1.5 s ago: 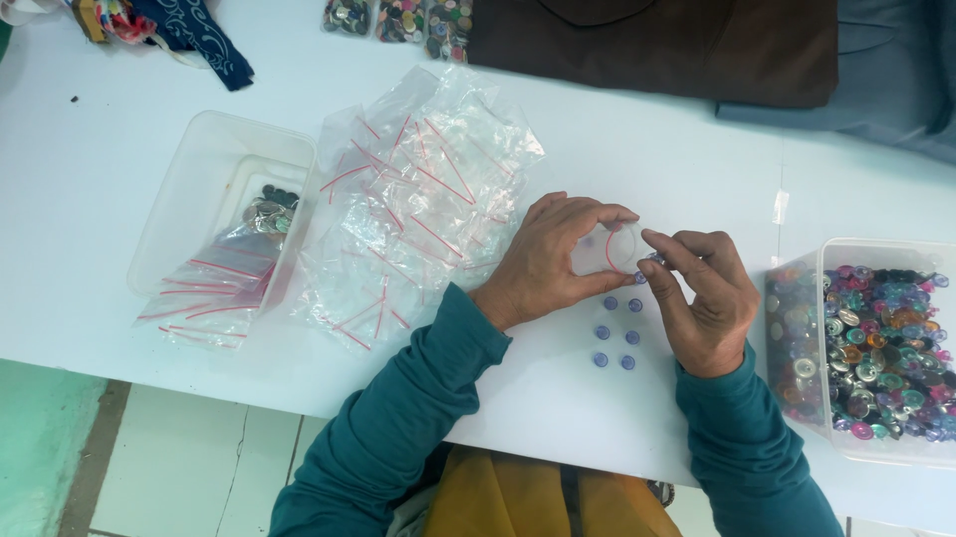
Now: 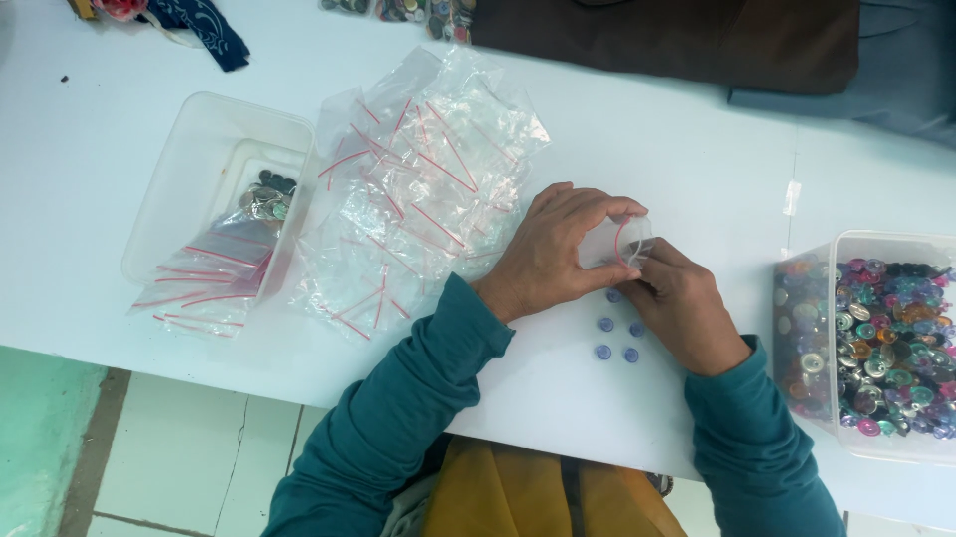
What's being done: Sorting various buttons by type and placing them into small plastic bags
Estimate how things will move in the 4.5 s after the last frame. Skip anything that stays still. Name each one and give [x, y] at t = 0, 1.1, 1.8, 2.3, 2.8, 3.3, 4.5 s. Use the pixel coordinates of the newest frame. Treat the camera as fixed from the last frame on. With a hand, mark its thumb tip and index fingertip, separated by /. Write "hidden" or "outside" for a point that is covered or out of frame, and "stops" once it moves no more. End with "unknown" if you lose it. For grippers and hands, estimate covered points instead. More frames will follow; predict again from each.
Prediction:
round purple button: [612, 295] [612, 295] [612, 295] [617, 294] [632, 276] [655, 254] hidden
round purple button: [638, 297] [638, 297] [638, 297] [630, 294] [642, 278] [665, 257] hidden
round purple button: [636, 264] [637, 244] hidden hidden hidden hidden hidden
right hand: [616, 277]/[621, 276] [653, 255]/[652, 232] [663, 250]/[663, 236] [618, 315]/[610, 280] [632, 289]/[630, 266] [654, 263]/[660, 240] [642, 332]/[630, 296]

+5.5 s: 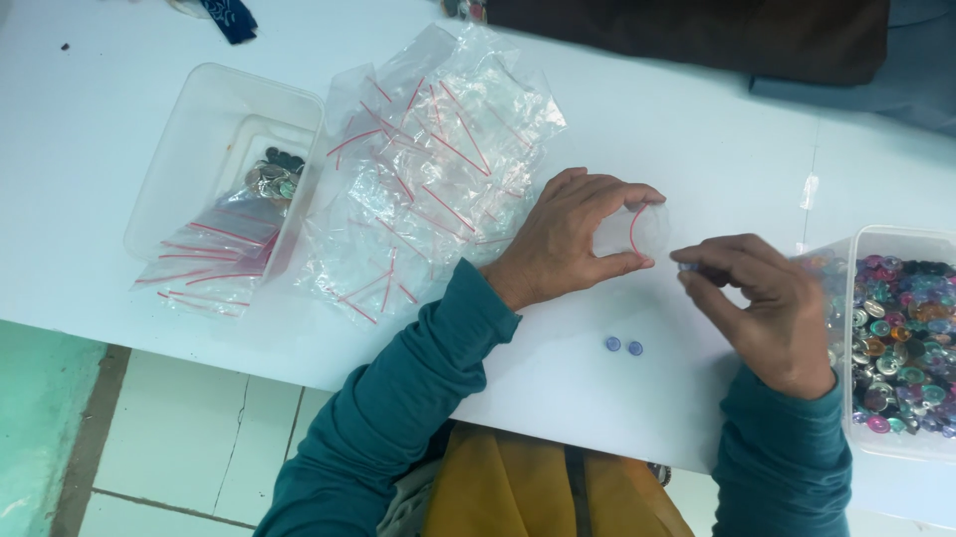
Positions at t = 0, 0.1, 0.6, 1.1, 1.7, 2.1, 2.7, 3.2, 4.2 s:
round purple button: [683, 265] [704, 255] [683, 257] [626, 238] [611, 240] hidden hidden hidden hidden
round purple button: [692, 267] [712, 255] [690, 259] hidden hidden hidden hidden hidden hidden
round purple button: [612, 343] [612, 343] [612, 343] [612, 343] [612, 343] [612, 343] [610, 360] [677, 248] hidden
round purple button: [635, 348] [635, 348] [635, 348] [635, 348] [635, 348] [635, 348] [621, 362] [685, 249] hidden
right hand: [685, 277]/[679, 254] [707, 265]/[705, 245] [685, 265]/[685, 246] [681, 269]/[679, 245] [680, 272]/[687, 246] [655, 320]/[653, 291] [610, 368]/[597, 358] [681, 254]/[691, 238] [704, 256]/[704, 241]

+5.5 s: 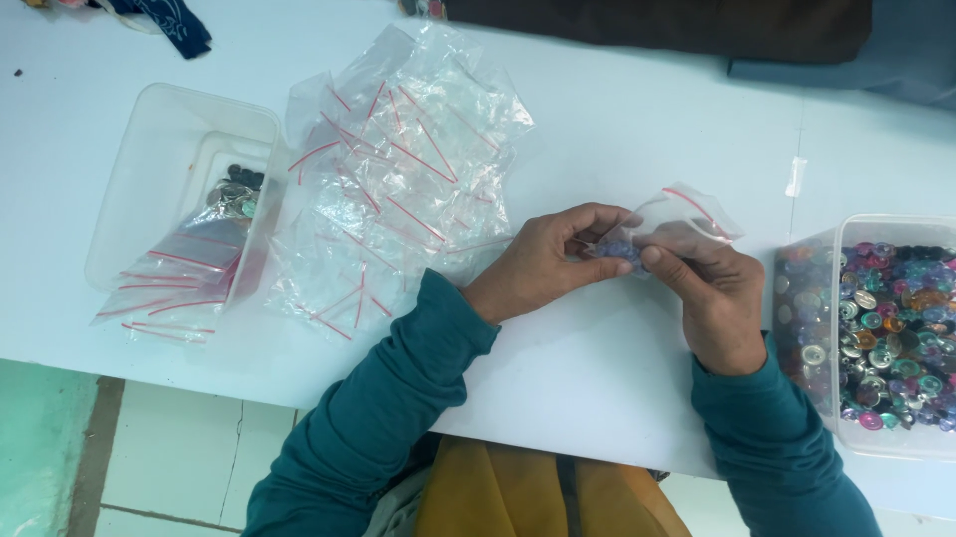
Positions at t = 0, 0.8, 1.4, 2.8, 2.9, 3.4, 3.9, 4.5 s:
small clear zip bag with red seal: [668, 230] [668, 227] [675, 244] [662, 238] [662, 237] [654, 230] stops
left hand: [631, 270]/[637, 221] [630, 254]/[626, 254] [636, 281]/[633, 258] [626, 247]/[615, 253] [627, 251]/[615, 255] stops
right hand: [641, 248]/[640, 242] [648, 244]/[653, 245] [648, 252]/[646, 257] [641, 247]/[643, 247] [651, 253]/[653, 252] [646, 243]/[640, 253] [657, 236]/[648, 249] [646, 242]/[642, 256]

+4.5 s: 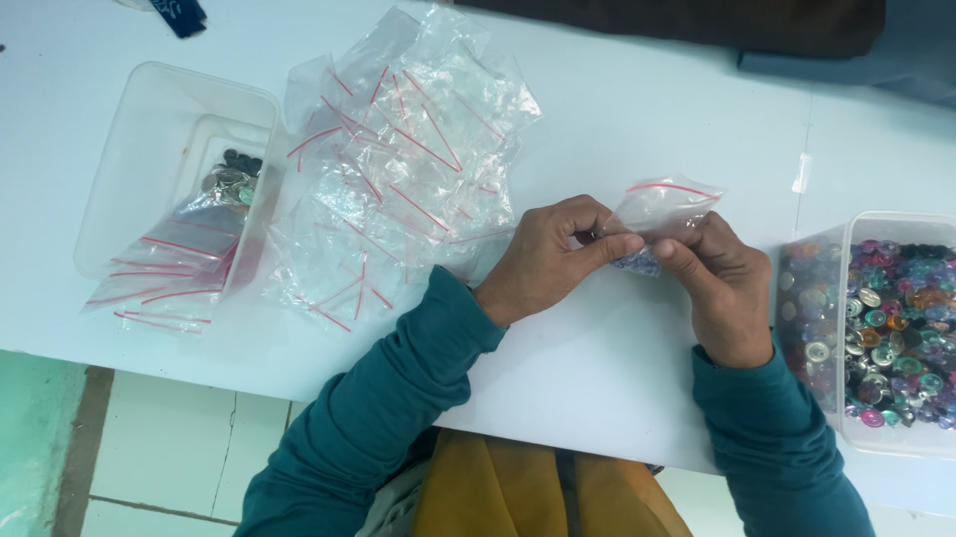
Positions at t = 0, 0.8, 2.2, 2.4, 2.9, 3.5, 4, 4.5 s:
small clear zip bag with red seal: [657, 224] [659, 222] [667, 232] [670, 235] [671, 237] [655, 217] [665, 218] [648, 233]
left hand: [635, 240]/[617, 251] [637, 245]/[618, 256] [647, 261]/[624, 266] [648, 266]/[626, 273] [649, 274]/[633, 283] [642, 255]/[626, 258] [635, 251]/[623, 257] [643, 251]/[643, 244]
right hand: [656, 238]/[650, 251] [648, 249]/[649, 249] [652, 242]/[654, 245] [672, 237]/[674, 249] [714, 234]/[712, 236] [679, 229]/[657, 246] [664, 243]/[659, 241] [650, 258]/[643, 253]

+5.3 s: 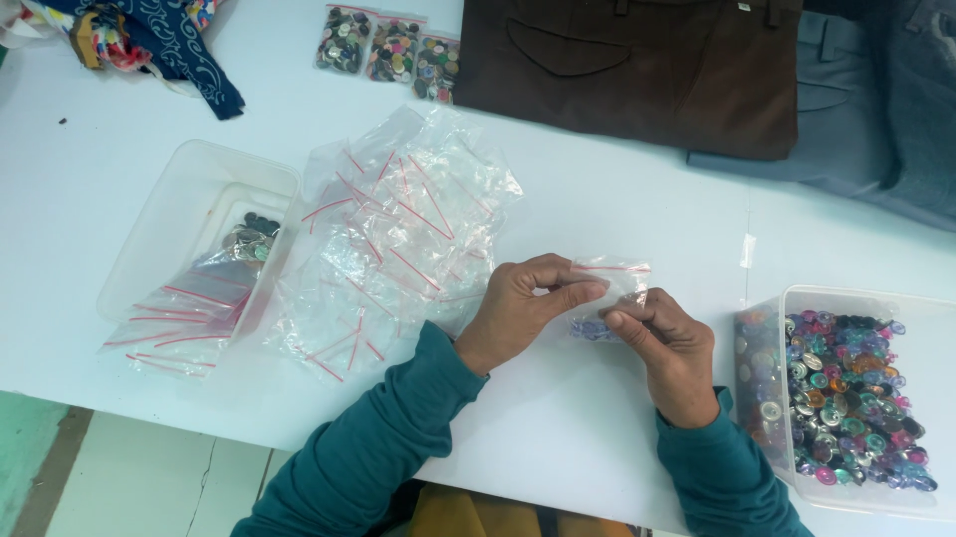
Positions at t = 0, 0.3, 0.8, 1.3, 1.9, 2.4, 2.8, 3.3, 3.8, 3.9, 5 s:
small clear zip bag with red seal: [608, 297] [616, 294] [629, 307] [627, 304] [621, 309] [622, 308] [616, 317] [631, 316] [629, 322] [630, 320] [640, 323]
left hand: [599, 290]/[600, 285] [609, 300]/[604, 303] [620, 319]/[610, 326] [615, 313]/[603, 316] [612, 309]/[604, 302] [613, 316]/[607, 313] [624, 333]/[622, 315] [612, 314]/[608, 308] [613, 319]/[610, 316] [612, 317]/[609, 313] [610, 311]/[608, 307]
right hand: [610, 315]/[606, 312] [614, 314]/[610, 308] [631, 311]/[626, 318] [658, 301]/[642, 318] [628, 314]/[625, 318] [660, 304]/[641, 297] [638, 314]/[633, 308] [664, 306]/[653, 305] [654, 309]/[650, 309] [660, 306]/[656, 306] [600, 328]/[610, 327]

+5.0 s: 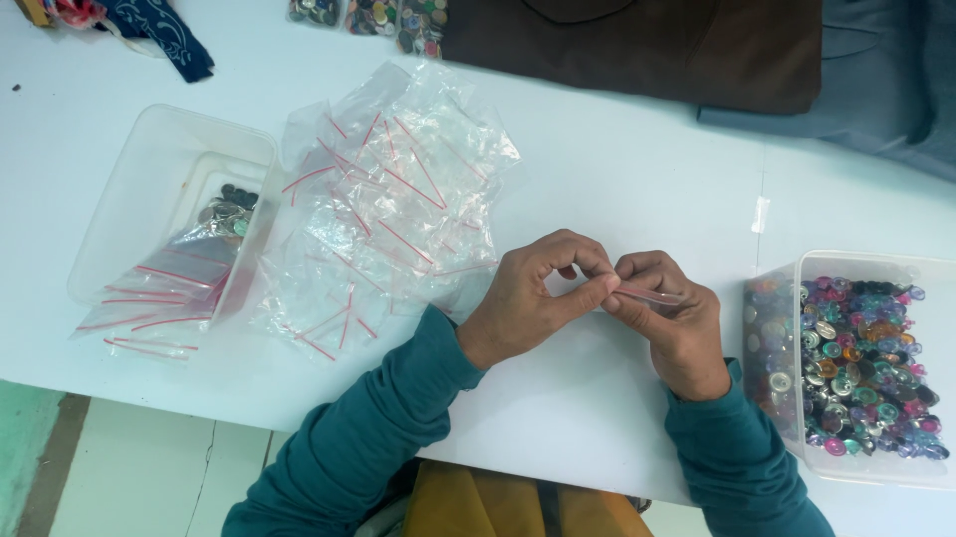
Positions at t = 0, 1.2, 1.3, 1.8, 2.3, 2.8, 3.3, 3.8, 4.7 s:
small clear zip bag with red seal: [642, 295] [609, 293] [611, 280] [626, 272] [601, 280] [624, 275] [621, 278] [596, 297] [198, 213]
left hand: [612, 284]/[609, 280] [610, 278]/[602, 275] [606, 272]/[600, 270] [616, 286]/[606, 286] [604, 264]/[595, 266] [609, 272]/[609, 267] [605, 273]/[604, 267] [575, 289]/[581, 282] [223, 234]/[204, 242]
right hand: [600, 301]/[611, 300] [573, 318]/[574, 312] [581, 302]/[580, 291] [661, 271]/[640, 292] [592, 311]/[594, 309] [634, 280]/[632, 280] [647, 273]/[641, 272] [639, 280]/[637, 284] [198, 164]/[214, 171]

